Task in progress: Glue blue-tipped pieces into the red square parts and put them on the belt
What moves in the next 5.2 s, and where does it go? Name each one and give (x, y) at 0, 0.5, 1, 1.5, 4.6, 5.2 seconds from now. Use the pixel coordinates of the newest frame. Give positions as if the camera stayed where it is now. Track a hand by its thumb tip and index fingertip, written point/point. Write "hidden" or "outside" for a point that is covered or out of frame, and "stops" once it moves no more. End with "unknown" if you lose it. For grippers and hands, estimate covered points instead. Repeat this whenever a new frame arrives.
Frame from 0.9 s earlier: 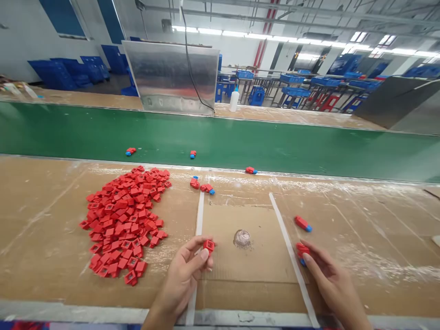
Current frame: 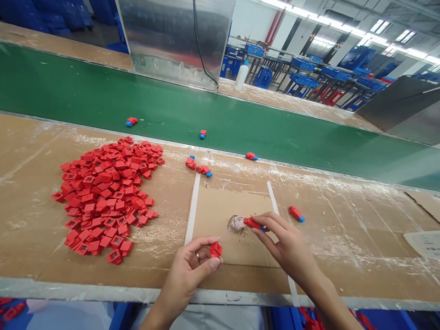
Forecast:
red piece with blue tip: (255, 224) (254, 222) (244, 239) (228, 253) hidden hidden
red piece with blue tip: (203, 134) (203, 134) (203, 134) (203, 134) (264, 147) (281, 234)
red square part: hidden hidden hidden hidden (179, 227) (189, 243)
left hand: (220, 259)/(219, 241) (219, 256)/(218, 237) (220, 259)/(218, 241) (222, 261)/(221, 247) (186, 228)/(192, 217) (190, 238)/(199, 233)
right hand: (256, 228)/(251, 222) (255, 225)/(249, 218) (248, 242)/(241, 227) (232, 259)/(226, 242) (260, 149)/(261, 149) (276, 233)/(271, 225)

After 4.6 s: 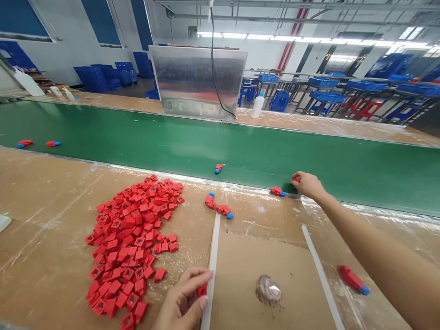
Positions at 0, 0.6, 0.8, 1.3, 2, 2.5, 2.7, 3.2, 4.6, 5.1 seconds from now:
red piece with blue tip: (296, 179) outside outside (311, 325) (303, 322) (300, 320) (298, 311) outside hidden hidden
red square part: (202, 291) (214, 318) outside (233, 319) outside outside outside outside hidden hidden
left hand: (210, 296)/(216, 275) (215, 312)/(225, 302) (233, 324)/(239, 314) outside/(241, 303) outside/(245, 316) outside/(239, 316) outside/(241, 316) outside/(245, 328) (181, 272)/(185, 258) (176, 245)/(180, 245)
right hand: (291, 179)/(292, 179) (334, 316)/(322, 297) (336, 321)/(325, 302) (307, 308)/(296, 293) (301, 306)/(290, 293) (301, 306)/(290, 290) (302, 304)/(291, 280) outside unknown

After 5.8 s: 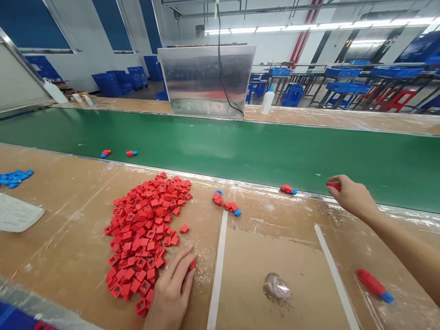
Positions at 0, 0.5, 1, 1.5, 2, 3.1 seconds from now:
red piece with blue tip: (333, 185) outside outside outside outside outside
red square part: (193, 264) (215, 280) (256, 323) (250, 324) (250, 326) outside
left hand: (190, 269)/(197, 256) (218, 285)/(220, 268) outside/(261, 296) outside/(252, 306) outside/(254, 311) outside/(258, 324)
right hand: (326, 182)/(328, 185) (347, 319)/(333, 294) (311, 306)/(302, 290) (305, 306)/(295, 294) (310, 308)/(299, 281) outside

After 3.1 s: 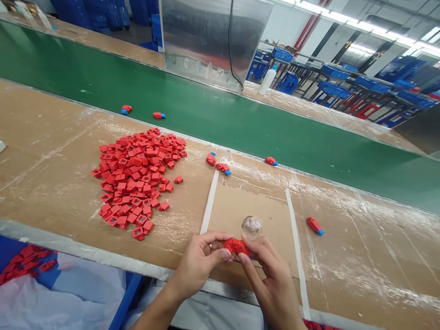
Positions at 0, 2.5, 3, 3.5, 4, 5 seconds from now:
red piece with blue tip: (271, 161) (276, 164) (277, 222) (270, 224) (274, 217) (243, 250)
red square part: hidden (211, 224) (234, 244) (234, 246) stops
left hand: (235, 252)/(235, 240) (214, 228)/(212, 218) (241, 251)/(236, 238) (240, 254)/(238, 240) (237, 254)/(236, 239) (240, 258)/(239, 243)
right hand: (244, 253)/(237, 241) (272, 163)/(274, 167) (281, 225)/(274, 217) (272, 226)/(264, 221) (276, 221)/(268, 213) (247, 256)/(240, 241)

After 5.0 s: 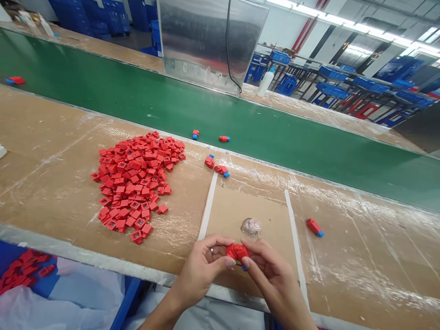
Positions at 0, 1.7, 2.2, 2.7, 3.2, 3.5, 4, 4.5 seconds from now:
red piece with blue tip: (224, 138) (224, 138) (247, 135) (282, 141) (301, 223) (286, 225) (276, 222) (244, 248)
red square part: hidden (190, 220) (198, 224) (207, 230) (233, 247) stops
left hand: (238, 261)/(237, 246) (192, 221)/(194, 217) unknown

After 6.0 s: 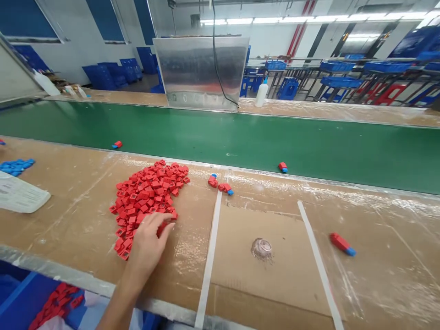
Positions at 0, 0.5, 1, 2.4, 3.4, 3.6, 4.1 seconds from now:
red piece with blue tip: (283, 168) (283, 168) (300, 168) (285, 253) (276, 246) (276, 245) (256, 276)
red square part: hidden (176, 215) (201, 238) (237, 277) (239, 276) stops
left hand: (176, 225)/(178, 220) (181, 215)/(179, 213) (198, 236)/(203, 229) (244, 289)/(241, 255) (245, 290)/(241, 269) (244, 288)/(241, 267) (247, 286)/(245, 270)

